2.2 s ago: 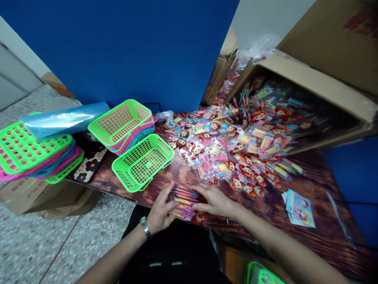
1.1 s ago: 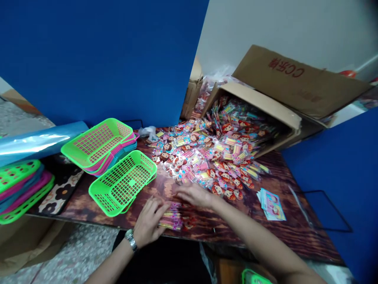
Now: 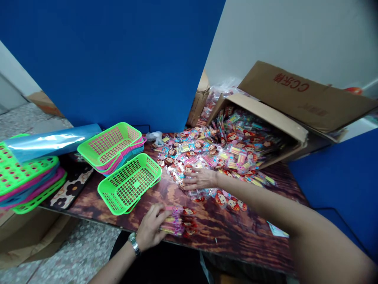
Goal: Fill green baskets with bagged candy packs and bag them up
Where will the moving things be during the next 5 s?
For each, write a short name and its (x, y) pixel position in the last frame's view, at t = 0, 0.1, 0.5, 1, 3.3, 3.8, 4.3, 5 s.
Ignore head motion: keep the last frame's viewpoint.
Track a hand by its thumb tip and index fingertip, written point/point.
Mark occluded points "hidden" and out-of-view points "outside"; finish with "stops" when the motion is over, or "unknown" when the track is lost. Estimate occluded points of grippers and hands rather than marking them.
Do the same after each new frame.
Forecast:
pink and yellow candy pack: hidden hidden hidden hidden hidden (186, 181) (171, 184) (175, 204)
right hand: (193, 185)/(186, 190) (192, 184)/(187, 187) (206, 174)/(203, 167) (220, 178)/(217, 167) unknown

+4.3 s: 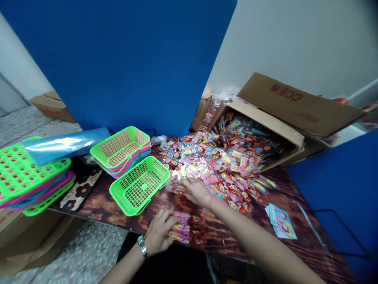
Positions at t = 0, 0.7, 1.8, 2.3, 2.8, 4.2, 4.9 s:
bunch of bagged candy packs: (182, 227) (183, 221) (182, 220) (183, 217) (182, 217) (181, 215) (187, 217)
pink and yellow candy pack: (178, 186) (184, 206) hidden hidden hidden hidden hidden
right hand: (183, 195)/(179, 185) (187, 220)/(180, 197) (191, 205)/(186, 201) (191, 203)/(186, 203) (191, 206)/(187, 203) (189, 210)/(183, 199) (217, 187)/(217, 178)

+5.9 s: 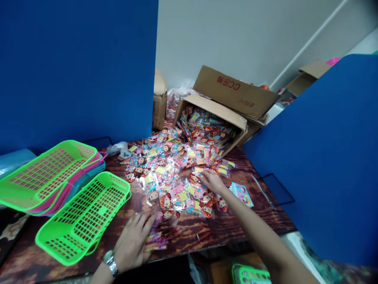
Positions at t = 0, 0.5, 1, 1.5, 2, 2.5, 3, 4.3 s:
pink and yellow candy pack: hidden hidden hidden hidden hidden hidden (181, 192) (200, 201)
right hand: (202, 177)/(201, 173) (200, 180)/(201, 174) (195, 192)/(197, 188) (195, 196)/(194, 192) (194, 200)/(195, 198) (199, 186)/(191, 177) (178, 191)/(180, 189) (195, 200)/(195, 194)

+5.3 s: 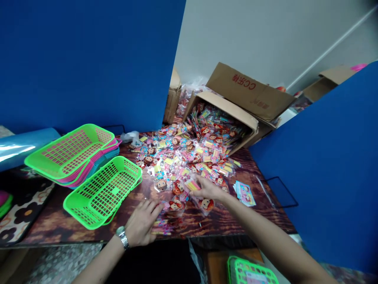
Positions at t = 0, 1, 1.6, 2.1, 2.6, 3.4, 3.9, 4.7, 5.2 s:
bunch of bagged candy packs: (164, 221) (162, 221) (163, 216) (162, 217) (157, 211) (155, 212) (153, 212) (150, 213) (152, 215)
yellow candy pack with cartoon girl: hidden hidden (188, 173) (162, 185) (156, 196) hidden hidden hidden hidden
left hand: (155, 231)/(165, 205) (152, 240)/(163, 209) (156, 234)/(164, 208) (156, 236)/(164, 208) (152, 224)/(157, 196) (148, 223)/(148, 192) (152, 224)/(152, 188) (145, 226)/(138, 191) (151, 221)/(142, 196)

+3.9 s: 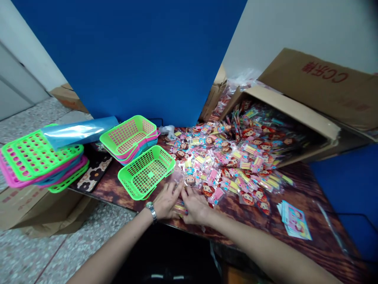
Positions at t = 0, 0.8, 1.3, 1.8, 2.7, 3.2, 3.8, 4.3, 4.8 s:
bunch of bagged candy packs: (181, 204) (179, 203) (180, 206) (182, 211) (181, 202) (182, 191) (145, 178) (149, 178) (144, 179)
left hand: (178, 214)/(183, 181) (173, 213)/(170, 180) (179, 211)/(174, 185) (191, 229)/(173, 198) (177, 211)/(174, 187) (178, 201)/(171, 178) (130, 187)/(117, 178) unknown
right hand: (185, 218)/(179, 188) (183, 222)/(176, 185) (179, 221)/(176, 187) (179, 226)/(174, 185) (188, 217)/(176, 189) (188, 200)/(175, 181) (152, 178)/(130, 173) (152, 184)/(127, 173) (146, 188)/(132, 177)

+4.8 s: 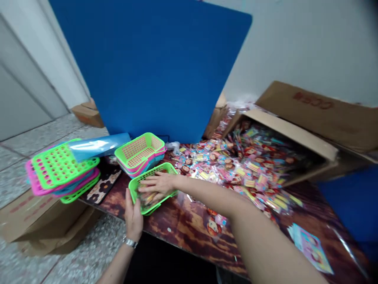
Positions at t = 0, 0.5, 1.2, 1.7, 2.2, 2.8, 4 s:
bunch of bagged candy packs: (152, 192) (158, 187) stops
small bunch of candy packs: hidden (193, 198) (188, 205) (194, 212) (199, 220) (198, 223) hidden
yellow candy pack with red-haired girl: hidden (232, 241) (232, 241) (232, 241) (232, 241) hidden (230, 221)
left hand: (138, 195)/(128, 187) (189, 225)/(200, 215) (188, 225)/(192, 212) (211, 253)/(211, 231) (200, 241)/(199, 222) (200, 248)/(202, 240) (203, 267)/(210, 266)
right hand: (155, 200)/(142, 189) (207, 215)/(202, 199) (200, 214)/(196, 212) (201, 208)/(198, 195) (208, 200)/(207, 200) (194, 214)/(195, 202) (215, 222)/(217, 213)

